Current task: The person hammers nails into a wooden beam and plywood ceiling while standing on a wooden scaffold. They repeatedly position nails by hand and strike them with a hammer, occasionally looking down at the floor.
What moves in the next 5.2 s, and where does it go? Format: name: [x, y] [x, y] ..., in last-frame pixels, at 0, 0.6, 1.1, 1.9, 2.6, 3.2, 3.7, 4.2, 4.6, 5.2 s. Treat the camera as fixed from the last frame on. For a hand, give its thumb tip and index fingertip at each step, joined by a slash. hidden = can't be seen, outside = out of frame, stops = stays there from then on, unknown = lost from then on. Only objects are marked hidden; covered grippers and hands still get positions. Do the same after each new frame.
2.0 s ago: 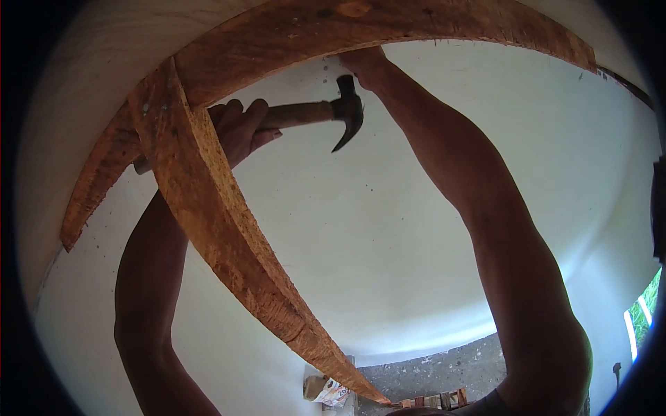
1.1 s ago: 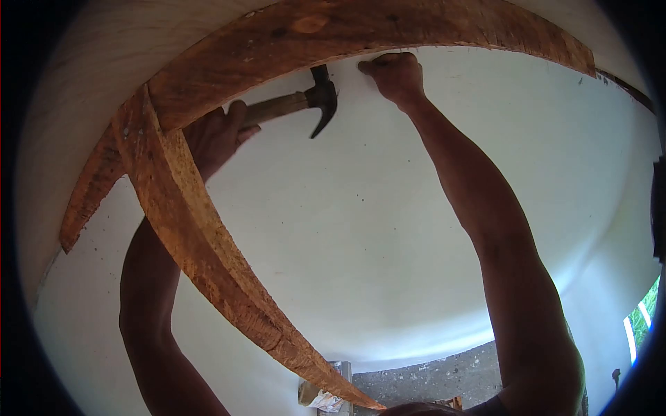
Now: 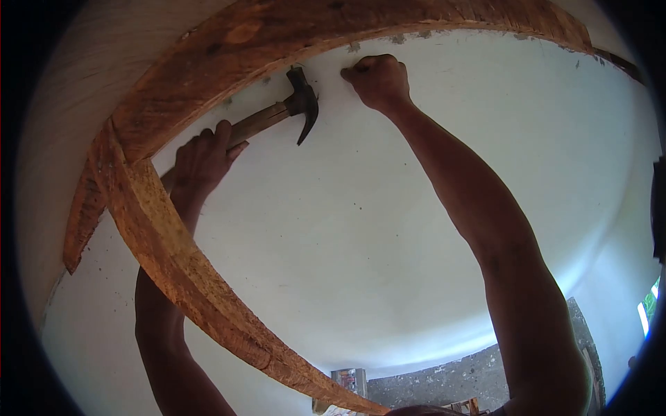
claw hammer with wooden handle: [261, 121] [258, 122] [272, 134] [257, 117] [319, 359] outside outside outside [462, 349] [536, 105]
left hand: [240, 151]/[221, 142] [235, 148]/[219, 136] [247, 155]/[229, 145] [235, 145]/[215, 128] [354, 313]/[338, 311] outside outside outside [460, 370]/[450, 376] [528, 112]/[520, 96]
right hand: [347, 74]/[356, 81] [348, 75]/[354, 80] [349, 76]/[357, 82] [435, 294]/[439, 304] [503, 334]/[499, 335] [530, 321]/[530, 325] [562, 331]/[561, 336] [552, 342]/[552, 347] [573, 240]/[572, 245] [547, 59]/[543, 57]

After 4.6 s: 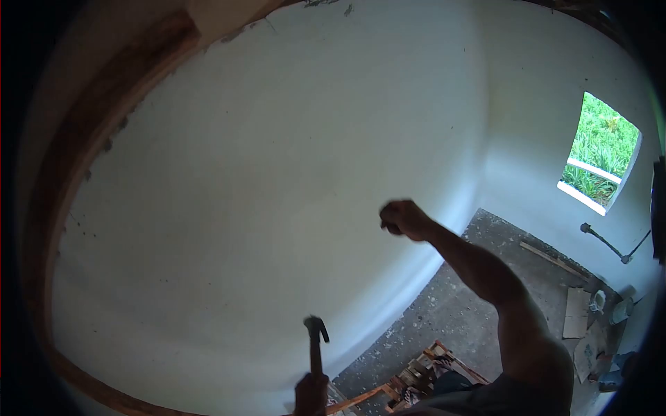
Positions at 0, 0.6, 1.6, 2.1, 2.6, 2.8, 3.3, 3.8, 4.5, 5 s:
claw hammer with wooden handle: [315, 356] [229, 124] [244, 58] [247, 62] [236, 64] [234, 70] [234, 70] [237, 67] [237, 80] [244, 78]
left hand: [322, 374]/[320, 380] [208, 148]/[192, 140] [224, 74]/[210, 66] [227, 74]/[212, 66] [221, 80]/[206, 74] [221, 88]/[206, 82] [219, 87]/[205, 80] [217, 81]/[205, 69] [216, 97]/[206, 82] [224, 90]/[211, 79]
right hand: [381, 213]/[382, 218] [281, 35]/[277, 36] [265, 22]/[264, 21] [264, 21]/[267, 20] [267, 32]/[267, 29] [272, 30]/[266, 28] [263, 25]/[260, 18] [266, 17]/[267, 18] [283, 31]/[278, 31] [304, 38]/[299, 38]

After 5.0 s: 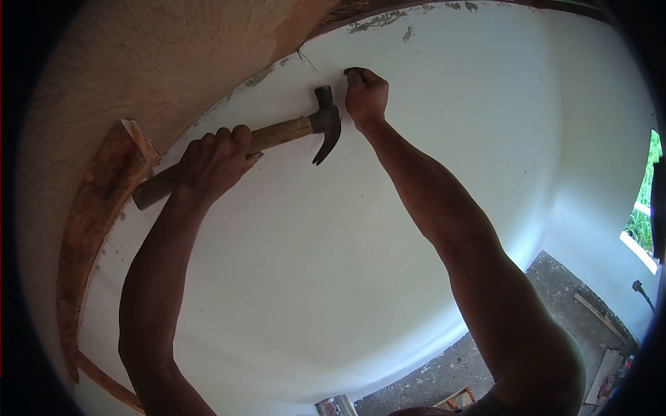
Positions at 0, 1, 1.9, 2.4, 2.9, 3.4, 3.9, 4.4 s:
claw hammer with wooden handle: [274, 135] [271, 123] [263, 109] [263, 109] [287, 120] [281, 111] [364, 322] outside
left hand: [250, 151]/[232, 139] [249, 143]/[229, 133] [246, 138]/[225, 134] [252, 135]/[229, 126] [275, 145]/[250, 140] [274, 134]/[248, 129] [362, 346]/[350, 348] outside
right hand: [353, 74]/[347, 72] [353, 74]/[347, 75] [355, 74]/[347, 75] [357, 73]/[350, 74] [441, 309]/[443, 309] [500, 403]/[498, 405] [501, 407]/[498, 404] outside

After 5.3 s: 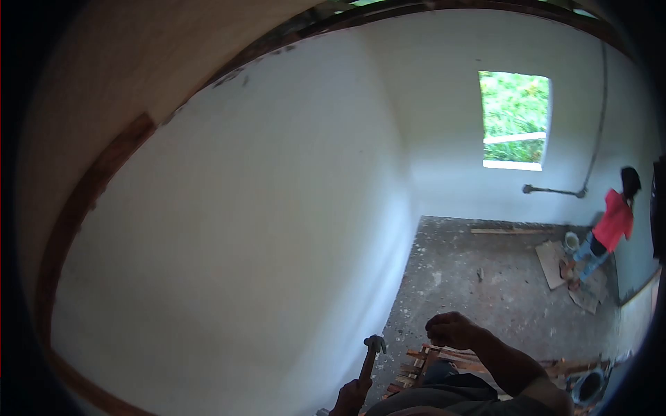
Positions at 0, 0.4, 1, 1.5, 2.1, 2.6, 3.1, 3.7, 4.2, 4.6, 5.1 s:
claw hammer with wooden handle: [367, 367] [362, 361] [371, 358] [352, 245] [376, 72] [392, 14] [400, 26] [389, 28] [401, 79] [386, 79] [370, 23]
small metal nail: hidden hidden hidden [433, 7] hidden hidden hidden outside outside outside hidden
left hand: [370, 379]/[364, 392] [369, 374]/[368, 387] [378, 373]/[377, 378] [342, 289]/[316, 279] [337, 100]/[311, 64] [356, 39]/outside [367, 37]/outside [352, 52]/[324, 15] [374, 99]/[350, 56] [351, 87]/[334, 53] [351, 46]/[327, 23]
right hand: [433, 329]/[427, 329] [426, 301]/[427, 306] [445, 259]/[441, 264] [443, 14]/[434, 16] outside outside outside outside outside outside outside

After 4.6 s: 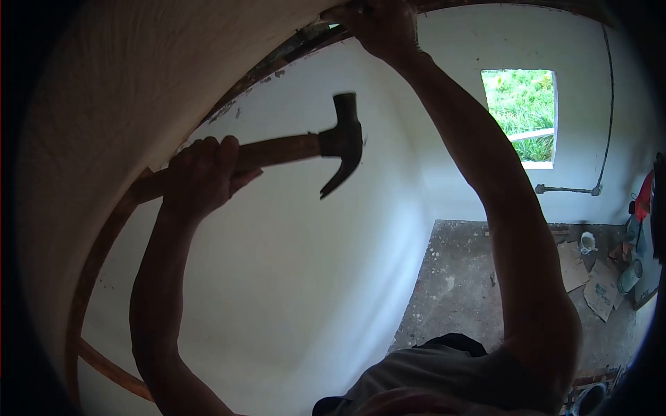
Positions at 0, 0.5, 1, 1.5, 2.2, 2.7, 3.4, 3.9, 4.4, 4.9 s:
claw hammer with wooden handle: [273, 152] [263, 100] [280, 135] [260, 96] [264, 110] [396, 345] [449, 370] [520, 394] [539, 394] [595, 332]
left hand: [246, 167]/[226, 148] [250, 127]/[228, 116] [264, 149]/[241, 131] [252, 119]/[223, 113] [257, 137]/[233, 129] [401, 338]/[390, 338] [482, 368]/[475, 364] [530, 392]/[526, 388] [533, 409]/[530, 405] [586, 364]/[584, 359]
right hand: [332, 13]/[340, 11] [325, 11]/[329, 7] [339, 10]/[345, 4] [460, 254]/[461, 253] [467, 295]/[465, 295] [480, 341]/[477, 341] [505, 371]/[501, 371] [586, 379]/[581, 380] unknown

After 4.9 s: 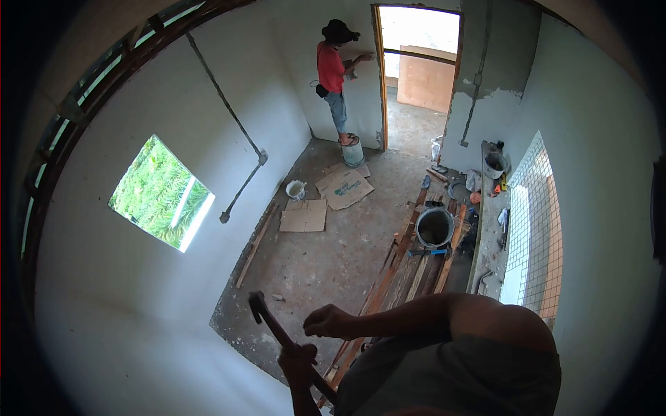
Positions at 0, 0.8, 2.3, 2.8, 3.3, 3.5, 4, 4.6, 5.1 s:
claw hammer with wooden handle: [280, 334] [275, 322] [71, 269] [46, 219] [49, 220] [40, 209] [54, 245] [59, 223] [38, 210]
small metal nail: hidden [303, 335] hidden hidden hidden hidden [53, 111] stops
left hand: [312, 348]/[303, 350] [303, 338]/[294, 336] [79, 304]/[56, 296] unknown
right hand: [307, 331]/[306, 330] [307, 332]/[308, 330] [64, 111]/[71, 109] [61, 113]/[68, 106] [59, 108]/[69, 98] [58, 106]/[66, 99] [84, 79]/[89, 84] [84, 73]/[85, 73] [91, 69]/[92, 75]

